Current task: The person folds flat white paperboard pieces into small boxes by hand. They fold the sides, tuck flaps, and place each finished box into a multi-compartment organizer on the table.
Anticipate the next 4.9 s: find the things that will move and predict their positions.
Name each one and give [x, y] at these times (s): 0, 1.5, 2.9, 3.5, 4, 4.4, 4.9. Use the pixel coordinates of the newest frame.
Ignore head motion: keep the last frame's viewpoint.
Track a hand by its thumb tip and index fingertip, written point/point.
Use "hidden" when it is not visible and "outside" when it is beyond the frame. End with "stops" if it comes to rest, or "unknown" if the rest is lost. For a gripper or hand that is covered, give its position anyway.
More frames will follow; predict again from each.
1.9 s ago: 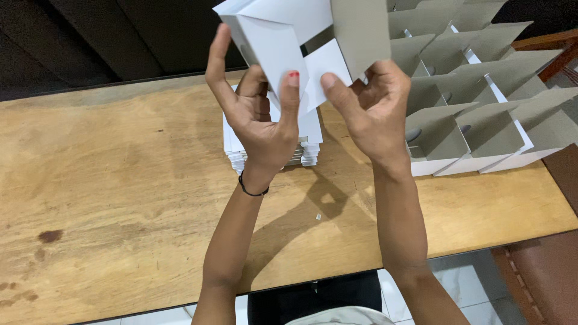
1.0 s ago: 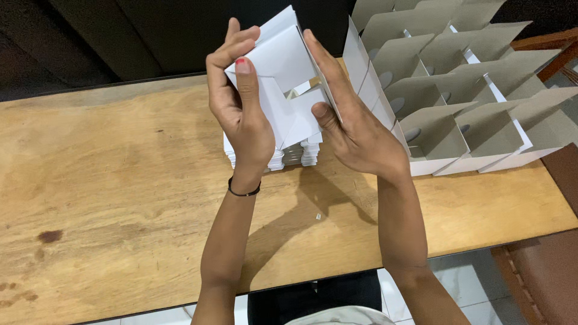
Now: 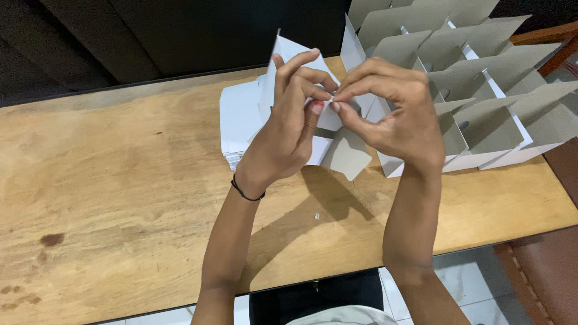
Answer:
white paperboard box with oval window: [307, 104] [311, 120] [299, 96] [298, 92] [314, 113] [317, 123] [314, 122]
left hand: [319, 105]/[332, 103] [314, 95]/[317, 103] [291, 89]/[295, 91] [286, 80]/[289, 93] [299, 80]/[300, 70] [302, 83]/[309, 79] [305, 82]/[306, 74]
right hand: [330, 104]/[334, 105] [314, 104]/[320, 103] [327, 98]/[333, 92] [347, 79]/[332, 71] [320, 177]/[318, 61] [332, 191]/[315, 72] [329, 193]/[310, 72]

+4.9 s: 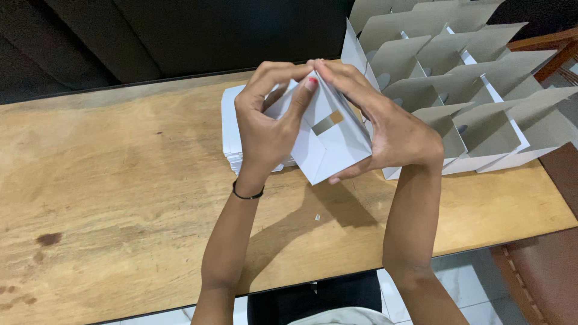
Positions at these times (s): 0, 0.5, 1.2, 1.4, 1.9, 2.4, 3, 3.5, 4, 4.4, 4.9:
white paperboard box with oval window: [321, 122] [316, 75] [321, 70] [319, 69] [319, 74] [330, 82] [324, 80] [317, 67] [309, 61] [294, 59] [278, 57]
left hand: [312, 83]/[313, 75] [307, 88]/[281, 49] [306, 86]/[293, 52] [304, 86]/[290, 51] [306, 86]/[294, 49] [318, 95]/[298, 58] [322, 99]/[286, 57] [332, 93]/[284, 38] [325, 90]/[272, 47] [314, 86]/[251, 44] [293, 79]/[223, 46]
right hand: [334, 192]/[318, 73] [302, 137]/[355, 22] [334, 104]/[357, 88] [336, 99]/[359, 89] [322, 108]/[335, 89] [326, 109]/[361, 47] [342, 84]/[351, 40] [355, 56]/[363, 15] [348, 66]/[351, 22] [336, 69]/[334, 31] [328, 75]/[324, 32]

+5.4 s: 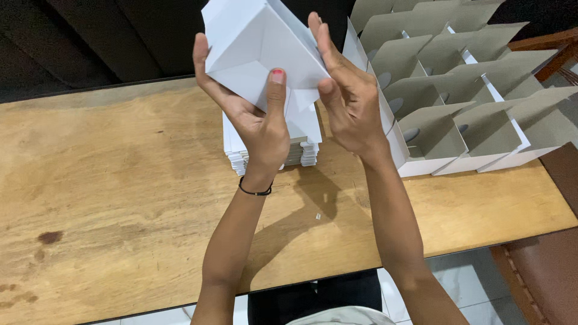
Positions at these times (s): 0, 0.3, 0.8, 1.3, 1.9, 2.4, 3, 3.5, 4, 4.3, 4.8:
white paperboard box with oval window: [265, 52] [266, 53] [262, 49] [296, 43] [343, 52] [343, 47] [356, 39] [345, 38] [338, 37] [326, 49] [332, 41]
left hand: [277, 73]/[198, 46] [284, 76]/[202, 48] [285, 78]/[200, 45] [315, 89]/[329, 63] [344, 127]/[296, 54] [332, 103]/[285, 27] [321, 95]/[274, 24] [316, 97]/[278, 37] [300, 112]/[281, 96] stops
right hand: [323, 86]/[323, 30] [329, 73]/[318, 40] [329, 78]/[320, 45] [356, 62]/[326, 44] [390, 73]/[354, 43] [308, 103]/[399, 2] [340, 88]/[348, 34] [335, 80]/[336, 56] [336, 70]/[336, 52] [326, 83]/[323, 67] [331, 71]/[329, 49]

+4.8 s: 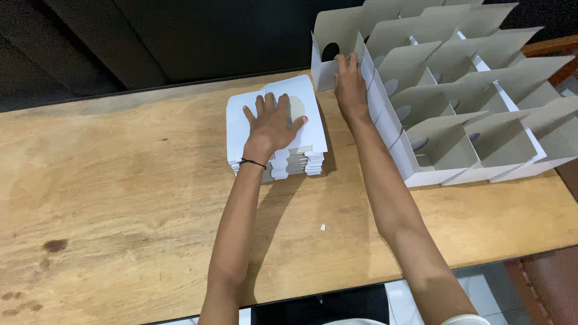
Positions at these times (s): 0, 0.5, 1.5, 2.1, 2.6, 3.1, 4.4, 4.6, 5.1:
white paperboard box with oval window: [337, 52] [337, 48] [329, 34] stops
white paperboard box with oval window: [275, 117] [275, 117] [273, 119] [271, 118] [288, 93] [290, 58] [295, 89] [300, 80] [305, 63]
left hand: [305, 121]/[286, 104] [305, 120]/[286, 104] [287, 110]/[279, 95] [281, 108]/[269, 90] [268, 84]/[246, 77] [277, 67]/[284, 77] [311, 139]/[292, 50] [313, 126]/[299, 56] [274, 69]/[278, 68]
right hand: [337, 78]/[335, 56] [336, 74]/[333, 53] [310, 110]/[318, 110] [309, 106]/[312, 109] [332, 88]/[328, 95] [307, 77]/[320, 64] [304, 135]/[302, 83] [316, 126]/[314, 89] [320, 92]/[340, 76]

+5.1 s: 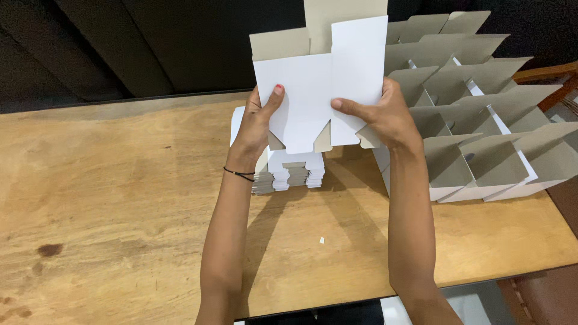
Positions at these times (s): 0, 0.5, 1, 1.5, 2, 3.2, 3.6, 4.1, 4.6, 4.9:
white paperboard box with oval window: [321, 86] [318, 89] [322, 105] [308, 89] [318, 72] [309, 94] [329, 100] [326, 104] [335, 113] [343, 105]
left hand: [281, 86]/[285, 85] [265, 75]/[279, 85] [258, 80]/[257, 109] [237, 77]/[249, 102] [259, 80]/[249, 107] [268, 73]/[306, 74] [295, 100]/[288, 62] [307, 107]/[316, 90] [328, 127]/[332, 92] [315, 117]/[328, 99]
right hand: [325, 109]/[343, 95] [352, 77]/[349, 88] [383, 65]/[360, 70] [371, 78]/[361, 105] [385, 68]/[367, 90] [350, 117]/[342, 67] [334, 128]/[351, 63] [335, 124]/[344, 75] [328, 125]/[330, 98] [328, 119]/[327, 90]

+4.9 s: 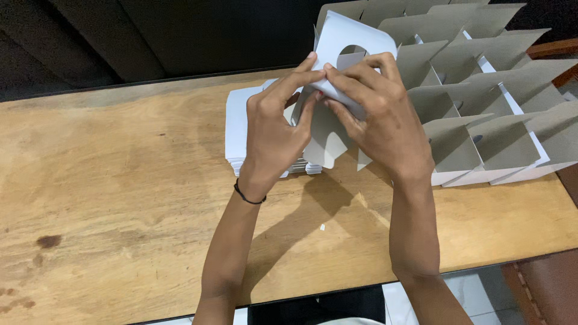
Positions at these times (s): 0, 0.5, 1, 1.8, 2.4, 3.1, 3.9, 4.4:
white paperboard box with oval window: [343, 86] [340, 90] [337, 99] [322, 115] [311, 125] [314, 128] [318, 131] [314, 64]
left hand: [313, 100]/[326, 79] [317, 101]/[320, 89] [315, 105]/[318, 108] [300, 106]/[293, 114] [315, 122]/[314, 127] [319, 123]/[316, 127] [310, 134]/[320, 115] [280, 75]/[265, 57]
right hand: [327, 101]/[325, 69] [329, 97]/[328, 87] [325, 107]/[330, 110] [332, 113]/[337, 108] [328, 125]/[331, 117] [342, 123]/[339, 116] [355, 113]/[339, 109] [383, 105]/[394, 34]

